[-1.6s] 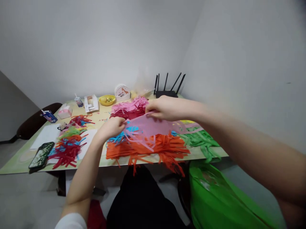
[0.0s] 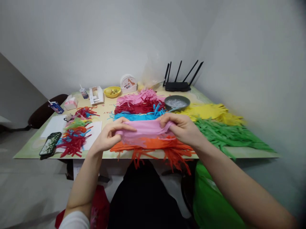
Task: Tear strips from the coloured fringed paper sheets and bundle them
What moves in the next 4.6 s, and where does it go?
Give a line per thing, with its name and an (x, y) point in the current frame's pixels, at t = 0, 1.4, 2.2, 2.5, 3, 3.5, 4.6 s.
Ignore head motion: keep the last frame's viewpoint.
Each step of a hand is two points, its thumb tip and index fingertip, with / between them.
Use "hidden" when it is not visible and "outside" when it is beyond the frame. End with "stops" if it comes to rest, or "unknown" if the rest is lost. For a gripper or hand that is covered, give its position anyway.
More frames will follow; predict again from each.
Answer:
pink fringed paper sheet: (143, 130) (143, 138) (143, 142) (142, 138) (142, 138) (142, 137) (141, 140)
left hand: (125, 134)/(136, 133) (140, 131)/(133, 138) (142, 137)/(140, 139) (137, 132)/(130, 133) (129, 134)/(131, 134) (133, 137)/(130, 138) (134, 139)/(132, 140)
right hand: (167, 127)/(163, 129) (151, 132)/(157, 137) (152, 131)/(155, 135) (149, 131)/(153, 133) (154, 134)/(152, 135) (153, 137)/(151, 139) (148, 139)/(148, 142)

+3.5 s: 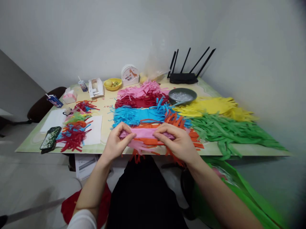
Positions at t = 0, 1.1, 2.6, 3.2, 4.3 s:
pink fringed paper sheet: (144, 134) (143, 138) (145, 140) (147, 144) (144, 142)
left hand: (135, 134)/(131, 135) (136, 136)/(133, 137) (135, 139)/(139, 137) (141, 143)/(146, 143) (140, 138)/(143, 139)
right hand: (156, 134)/(154, 136) (150, 137)/(150, 140) (156, 136)/(153, 137) (158, 145)/(150, 149) (148, 137)/(149, 140)

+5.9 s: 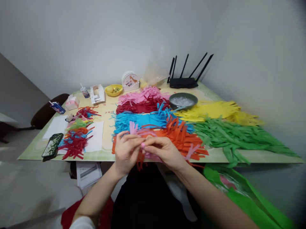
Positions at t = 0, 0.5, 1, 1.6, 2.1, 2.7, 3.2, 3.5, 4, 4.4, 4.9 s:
pink fringed paper sheet: (143, 146) (146, 130) (145, 125) (142, 127) (142, 128) (134, 145) (133, 152) (135, 154) (138, 153) (137, 155) (123, 165)
left hand: (139, 143)/(145, 141) (130, 125)/(133, 126) (134, 125)/(137, 129) (137, 122)/(136, 123) (146, 121)/(146, 123) (137, 132)/(139, 133) (137, 135)/(138, 136) (137, 135)/(139, 134) (138, 136)/(138, 136) (138, 137)/(138, 138) (127, 145)/(130, 149)
right hand: (143, 148)/(143, 148) (156, 116)/(154, 116) (176, 99)/(180, 97) (177, 97)/(179, 97) (148, 125)/(148, 126) (143, 131)/(142, 131) (140, 134)/(139, 134) (139, 132)/(139, 132) (141, 131)/(141, 135) (140, 134)/(140, 135) (125, 142)/(126, 146)

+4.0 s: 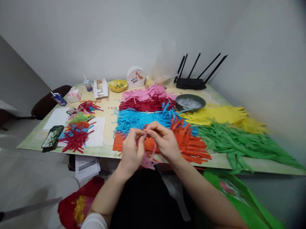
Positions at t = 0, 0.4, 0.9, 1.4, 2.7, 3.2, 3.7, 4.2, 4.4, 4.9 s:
pink fringed paper sheet: (146, 154) (145, 156) (128, 165) (108, 166) (74, 139) hidden hidden hidden hidden hidden
left hand: (143, 135)/(144, 135) (143, 136)/(143, 137) (132, 144)/(134, 148) (111, 147)/(114, 148) (130, 128)/(133, 128) (229, 114)/(233, 115) (226, 116)/(221, 112) (225, 115)/(220, 112) (223, 113)/(220, 113) (221, 112)/(218, 112)
right hand: (147, 131)/(147, 134) (147, 133)/(146, 134) (130, 141)/(131, 145) (118, 136)/(118, 136) (176, 147)/(172, 147) (238, 111)/(236, 109) (234, 114)/(236, 111) stops

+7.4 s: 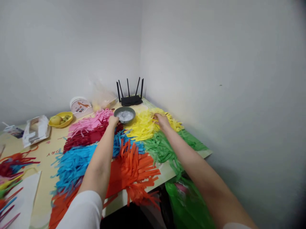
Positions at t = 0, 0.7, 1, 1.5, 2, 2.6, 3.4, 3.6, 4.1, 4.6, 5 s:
yellow fringed paper sheet: (142, 118) (151, 116) (142, 106) (85, 96) (91, 183) (82, 189) outside outside outside outside outside
left hand: (121, 119)/(119, 119) (149, 112)/(149, 111) (129, 102)/(131, 103) (69, 102)/(68, 102) (78, 179)/(77, 182) (52, 206)/(52, 201) outside outside outside outside outside
right hand: (150, 114)/(151, 114) (149, 122)/(145, 118) (147, 128)/(147, 126) (150, 122)/(151, 124) (97, 170)/(92, 167) (89, 186)/(94, 183) outside outside outside outside outside

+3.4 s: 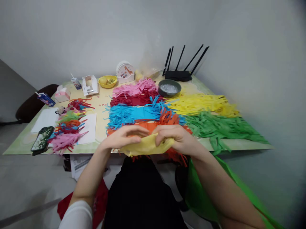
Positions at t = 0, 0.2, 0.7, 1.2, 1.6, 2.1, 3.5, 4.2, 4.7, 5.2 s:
yellow fringed paper sheet: (146, 145) (150, 144) (149, 160) (144, 148) (145, 149) (145, 149) (145, 147) (149, 151) (147, 150) (147, 135)
left hand: (139, 143)/(145, 139) (148, 150)/(144, 151) (144, 160)/(139, 165) (131, 145)/(134, 147) (136, 148)/(134, 148) (136, 146)/(134, 147) (136, 145)/(139, 146) (145, 152)/(147, 156) (136, 147)/(143, 146) (140, 127)/(144, 123)
right hand: (159, 139)/(160, 149) (162, 139)/(163, 149) (158, 163)/(151, 150) (160, 147)/(155, 149) (158, 149)/(155, 148) (157, 147)/(156, 148) (155, 146)/(151, 146) (159, 156)/(149, 160) (145, 149)/(143, 154) (142, 125)/(140, 125)

